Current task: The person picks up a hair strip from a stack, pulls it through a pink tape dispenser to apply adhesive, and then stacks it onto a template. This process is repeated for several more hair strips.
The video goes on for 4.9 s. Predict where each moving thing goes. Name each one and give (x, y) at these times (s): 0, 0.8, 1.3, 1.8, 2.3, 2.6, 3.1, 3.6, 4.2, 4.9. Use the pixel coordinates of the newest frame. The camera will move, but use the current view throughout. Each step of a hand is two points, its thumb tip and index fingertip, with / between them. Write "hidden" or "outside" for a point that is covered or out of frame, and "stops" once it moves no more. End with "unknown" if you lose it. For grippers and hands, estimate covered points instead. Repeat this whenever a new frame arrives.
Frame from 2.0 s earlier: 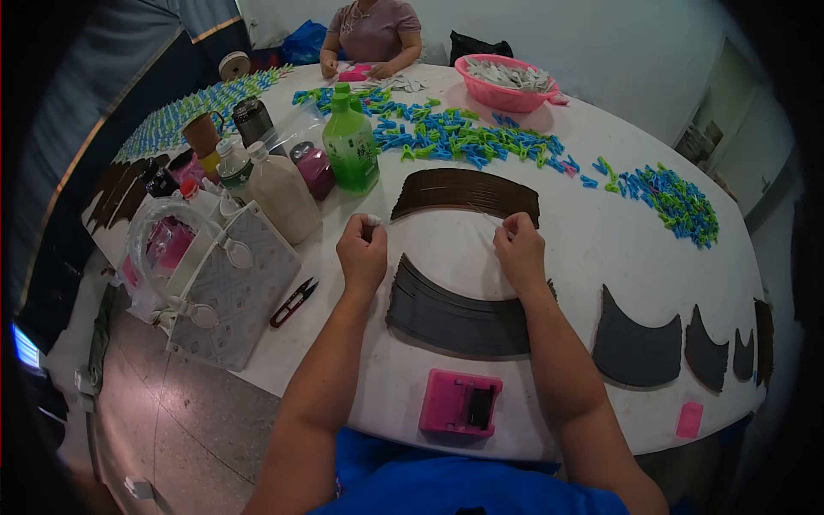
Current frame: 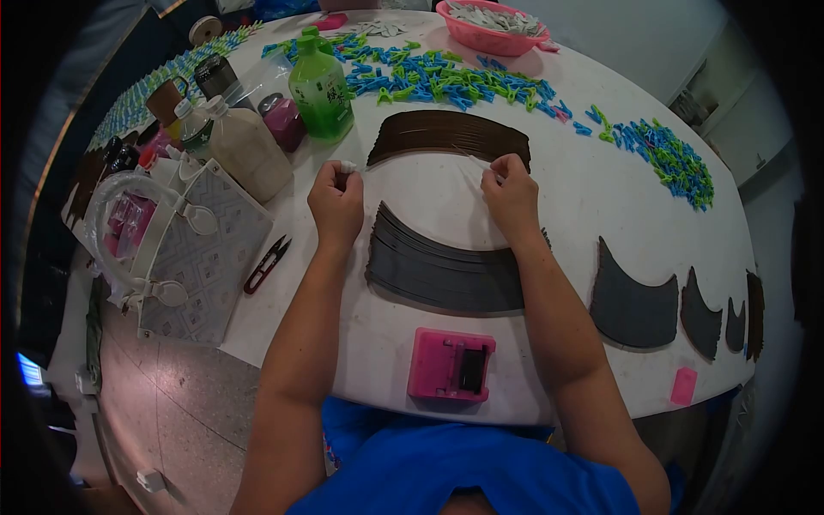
white-handled needle tool: (478, 161) (478, 161) (480, 159) (480, 155) (481, 149) (486, 148) (495, 141) (500, 136) (621, 158) (708, 374)
right hand: (489, 170)/(495, 169) (490, 170)/(496, 168) (492, 170)/(497, 168) (493, 167)/(499, 166) (494, 162)/(501, 163) (499, 161)/(505, 163) (510, 154)/(513, 156) (514, 149)/(519, 152) (630, 190)/(633, 198) (698, 379)/(703, 378)

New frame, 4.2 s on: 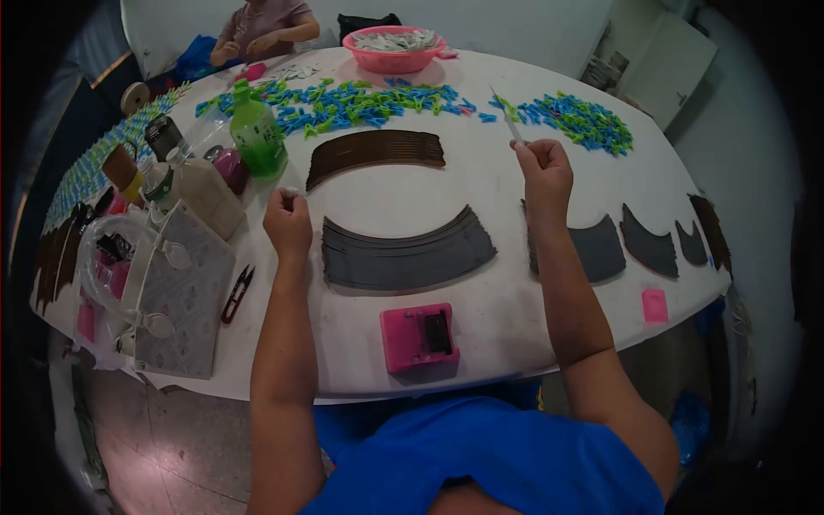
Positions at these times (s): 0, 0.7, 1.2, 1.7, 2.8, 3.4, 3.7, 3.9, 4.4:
white-handled needle tool: (510, 124) (674, 286) (651, 282) stops
thin brown and gray strip: hidden hidden hidden hidden hidden (413, 288) (414, 287) (368, 301) (358, 282)
left hand: (297, 195)/(296, 195) (296, 206)/(293, 204) (294, 243)/(290, 245) (315, 301)/(309, 301) (334, 324)/(328, 321) (333, 322)/(327, 317) (380, 305)/(376, 293) (430, 307)/(430, 300) (410, 323)/(423, 314)
right hand: (523, 145)/(528, 151) (665, 293)/(670, 291) (652, 283)/(653, 285) (588, 246)/(594, 241) (476, 269)/(480, 267) (481, 268)/(486, 266) (477, 274)/(482, 272) (462, 293)/(470, 287) (456, 320)/(456, 313)

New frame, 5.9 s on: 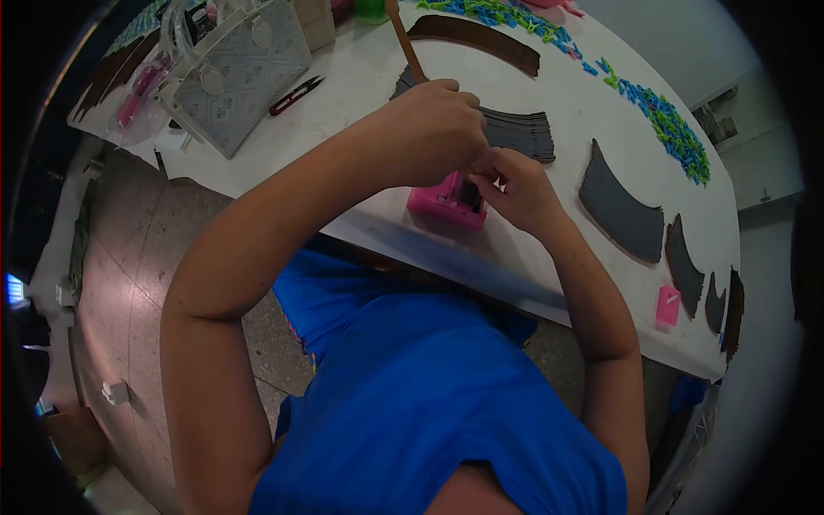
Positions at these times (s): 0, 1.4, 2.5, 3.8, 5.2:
thin brown and gray strip: (429, 93) (427, 169) (545, 201) (542, 179) (526, 200)
left hand: (450, 151)/(455, 157) (451, 182)/(464, 179) (469, 183)/(482, 180) (432, 144)/(436, 132) (448, 181)/(461, 179)
right hand: (475, 178)/(474, 167) (523, 202)/(513, 195) (633, 240)/(633, 231) (651, 225)/(650, 220) (610, 248)/(609, 237)

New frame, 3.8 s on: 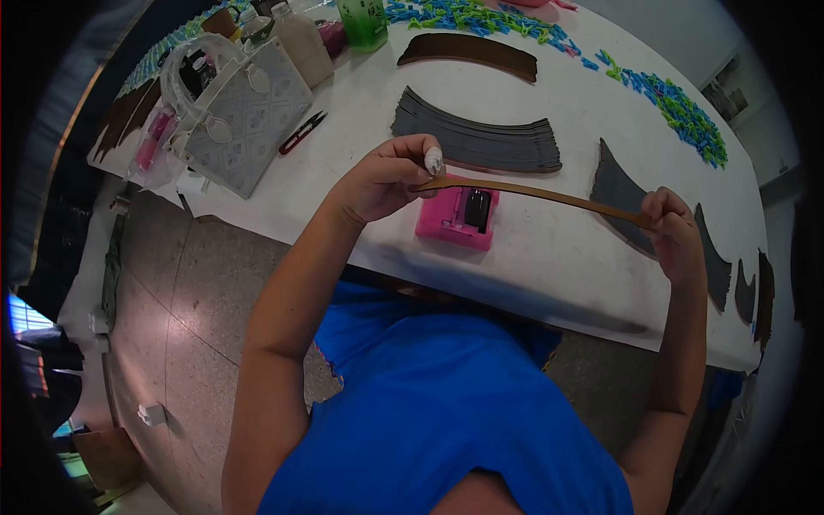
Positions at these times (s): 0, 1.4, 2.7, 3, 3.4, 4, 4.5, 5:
thin brown and gray strip: (541, 193) (534, 214) (522, 124) (511, 107) (523, 99) (495, 66) (467, 69) (467, 62)
left hand: (423, 174)/(426, 162) (450, 205)/(462, 202) (389, 151)/(399, 141) (358, 155)/(365, 142) (365, 152)/(371, 138) (375, 88)/(375, 73) (406, 69)/(394, 58) (402, 72)/(398, 62)
right hand: (662, 224)/(660, 219) (625, 252)/(623, 241) (622, 211)/(614, 213) (634, 190)/(612, 165) (609, 184)/(618, 144) (582, 116)/(583, 109) (533, 90)/(535, 89) (529, 95)/(531, 93)

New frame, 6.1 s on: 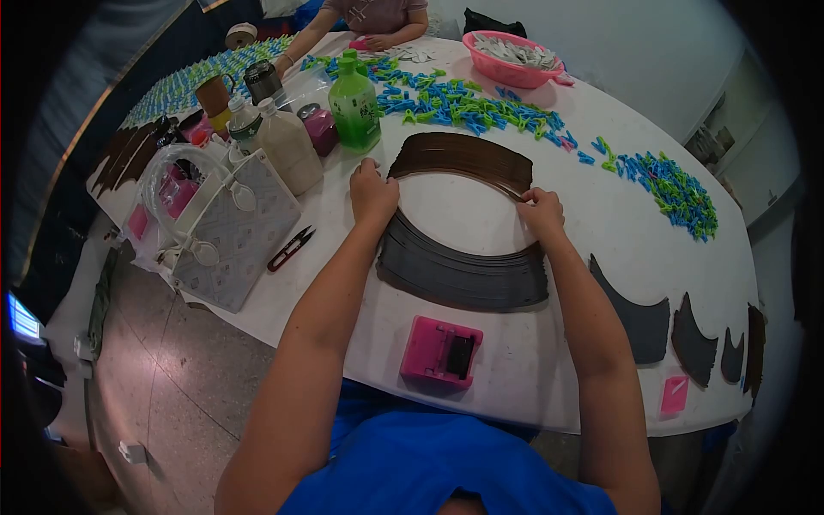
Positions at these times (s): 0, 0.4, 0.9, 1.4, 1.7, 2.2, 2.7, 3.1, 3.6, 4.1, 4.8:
thin brown and gray strip: hidden hidden hidden (447, 306) (447, 306) (457, 309) (409, 312) (410, 282) (416, 275) (389, 316) (408, 343)
left hand: (390, 179)/(377, 168) (389, 179)/(377, 168) (388, 179)/(377, 168) (388, 180)/(378, 168) (382, 182)/(375, 172) (415, 269)/(415, 259) (446, 334)/(452, 330) (434, 340)/(441, 343) (437, 339)/(439, 344) (417, 340)/(427, 342) (432, 353)/(443, 350)
right hand: (520, 206)/(522, 201) (522, 202)/(532, 197) (528, 201)/(540, 194) (525, 286)/(529, 282) (522, 309)/(524, 305) (526, 308)/(530, 308) (500, 342)/(505, 336) (467, 350)/(464, 339) (460, 345)/(460, 335) (473, 353)/(465, 344) (493, 357)/(479, 353)

